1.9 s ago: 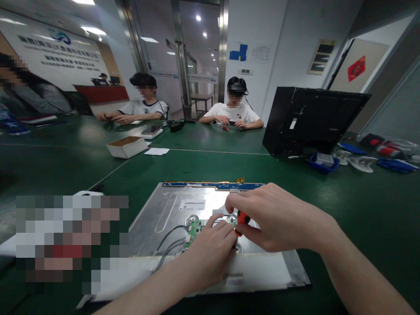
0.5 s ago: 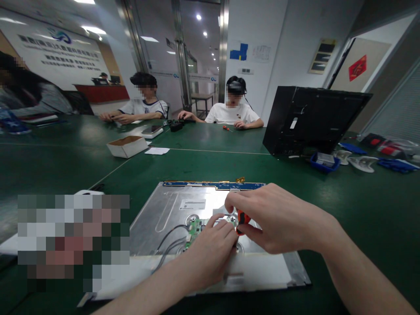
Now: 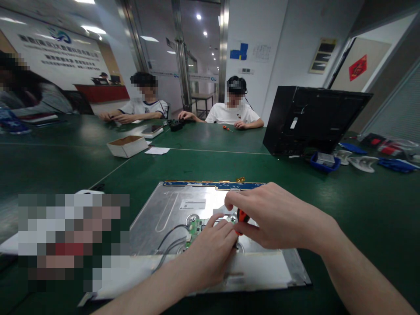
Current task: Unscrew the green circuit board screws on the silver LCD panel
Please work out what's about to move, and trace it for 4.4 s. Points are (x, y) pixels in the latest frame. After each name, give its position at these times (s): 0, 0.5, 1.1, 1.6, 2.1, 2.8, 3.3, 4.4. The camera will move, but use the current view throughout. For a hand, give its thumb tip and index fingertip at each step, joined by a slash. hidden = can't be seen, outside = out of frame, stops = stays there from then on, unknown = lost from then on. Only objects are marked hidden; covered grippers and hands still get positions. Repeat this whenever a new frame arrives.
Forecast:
orange and black screwdriver: (241, 219) (251, 214) (279, 204) (256, 230) (275, 212) (312, 208) (343, 210) (348, 201)
silver LCD panel: (203, 232) (203, 232) (209, 233) (210, 231) (252, 224) (294, 219) (311, 213) (332, 210)
left hand: (232, 251)/(239, 244) (234, 254)/(236, 249) (164, 232)/(170, 218) (146, 258)/(158, 232) (197, 257)/(205, 229) (254, 249)/(251, 222) (282, 239)/(271, 216) (305, 259)/(296, 223)
right hand: (240, 223)/(231, 214) (249, 215)/(243, 207) (266, 202)/(267, 207) (253, 227)/(253, 236) (268, 210)/(273, 215) (310, 208)/(306, 212) (334, 209)/(330, 209) (337, 199)/(334, 201)

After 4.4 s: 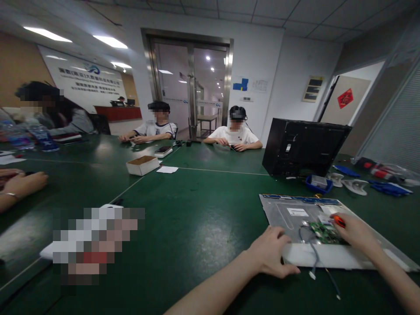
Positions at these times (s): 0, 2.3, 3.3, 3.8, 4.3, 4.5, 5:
orange and black screwdriver: (340, 221) (341, 223) (347, 222) (366, 228) (294, 240) (238, 268) (151, 302)
silver LCD panel: (323, 229) (345, 224) (365, 217) (366, 219) (333, 234) (282, 246) (232, 252)
left hand: (301, 275)/(293, 241) (331, 263)/(303, 229) (259, 298)/(263, 270) (222, 307)/(236, 271) (225, 297)/(237, 270) (221, 256)/(226, 236) (196, 221)/(202, 215)
right hand: (330, 220)/(328, 221) (332, 222)/(333, 224) (339, 219)/(348, 234) (338, 216)/(345, 225) (285, 237)/(289, 246) (231, 270)/(234, 259) outside/(155, 295)

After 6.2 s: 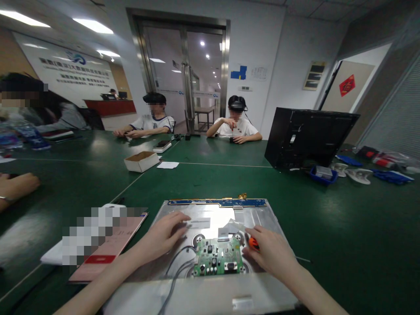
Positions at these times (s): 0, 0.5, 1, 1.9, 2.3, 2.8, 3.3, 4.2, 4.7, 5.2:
orange and black screwdriver: (253, 243) (250, 236) (235, 226) (225, 225) (241, 223) (246, 250) (248, 262) (248, 247) (255, 258) (256, 256)
green circuit board: (218, 256) (218, 256) (218, 256) (218, 256) (218, 256) (218, 257) (217, 253) (216, 242) (219, 257) (219, 257)
left hand: (186, 229)/(191, 224) (185, 252)/(193, 243) (187, 234)/(191, 240) (188, 248)/(190, 254) (190, 238)/(191, 245) (191, 235)/(195, 234) (194, 248)/(202, 247) (195, 242)/(200, 248) (194, 268)/(205, 241) (189, 270)/(200, 239)
right hand: (247, 249)/(245, 240) (250, 238)/(246, 240) (239, 228)/(231, 229) (225, 228)/(216, 223) (238, 222)/(231, 219) (247, 253)/(232, 240) (243, 257)/(233, 251) (243, 241)/(232, 239) (246, 262)/(233, 241) (244, 266)/(235, 234)

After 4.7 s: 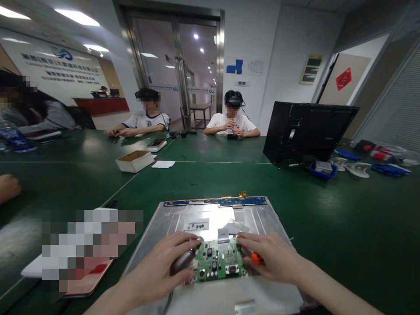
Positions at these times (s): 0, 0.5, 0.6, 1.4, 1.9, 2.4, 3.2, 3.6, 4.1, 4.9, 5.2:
orange and black screwdriver: (257, 258) (258, 257) (269, 249) (279, 242) (256, 211) (248, 217) (247, 220) stops
silver LCD panel: (216, 254) (216, 254) (216, 254) (226, 254) stops
green circuit board: (219, 260) (219, 260) (232, 261) stops
left hand: (193, 272)/(204, 243) (188, 275)/(199, 241) (182, 271)/(192, 238) (193, 278)/(202, 237) (208, 214)/(209, 217) (203, 229)/(207, 231) (213, 239)/(214, 241) (212, 247)/(214, 248) stops
right hand: (247, 263)/(233, 242) (246, 268)/(235, 234) (257, 248)/(241, 230) (281, 217)/(268, 234) (260, 189)/(247, 208) (248, 194)/(238, 215) (247, 196)/(238, 215) (246, 196)/(237, 214) (248, 195)/(239, 212) (247, 195)/(238, 214) (247, 195)/(237, 215)

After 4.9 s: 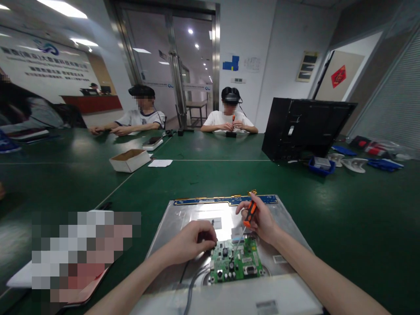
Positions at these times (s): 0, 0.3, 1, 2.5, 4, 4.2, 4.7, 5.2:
orange and black screwdriver: (249, 219) (249, 219) (248, 220) (246, 222) (246, 222) (246, 221) (233, 195) (232, 212)
right hand: (249, 193)/(239, 213) (249, 193)/(239, 213) (248, 195)/(239, 214) (246, 195)/(238, 216) (247, 196)/(239, 215) (249, 195)/(242, 214) (226, 201)/(230, 194) (229, 220)/(241, 193)

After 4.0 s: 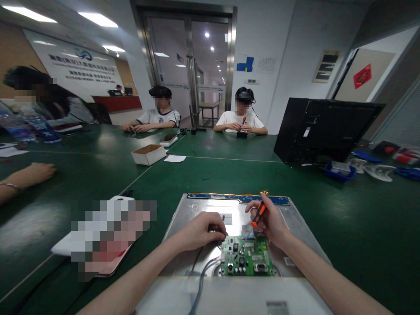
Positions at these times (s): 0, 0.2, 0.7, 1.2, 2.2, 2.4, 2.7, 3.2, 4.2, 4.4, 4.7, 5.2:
orange and black screwdriver: (257, 219) (258, 218) (246, 190) (245, 206) (233, 212) (231, 210) (230, 208) (231, 209) stops
right hand: (260, 193)/(250, 211) (261, 192)/(253, 211) (239, 195)/(243, 190) (241, 214)/(255, 189) (229, 221)/(238, 193) (227, 219)/(235, 191) (230, 220)/(234, 190) (229, 221)/(235, 189) (230, 220)/(235, 190) (228, 220)/(234, 191) (230, 221)/(234, 192) (231, 220)/(238, 191)

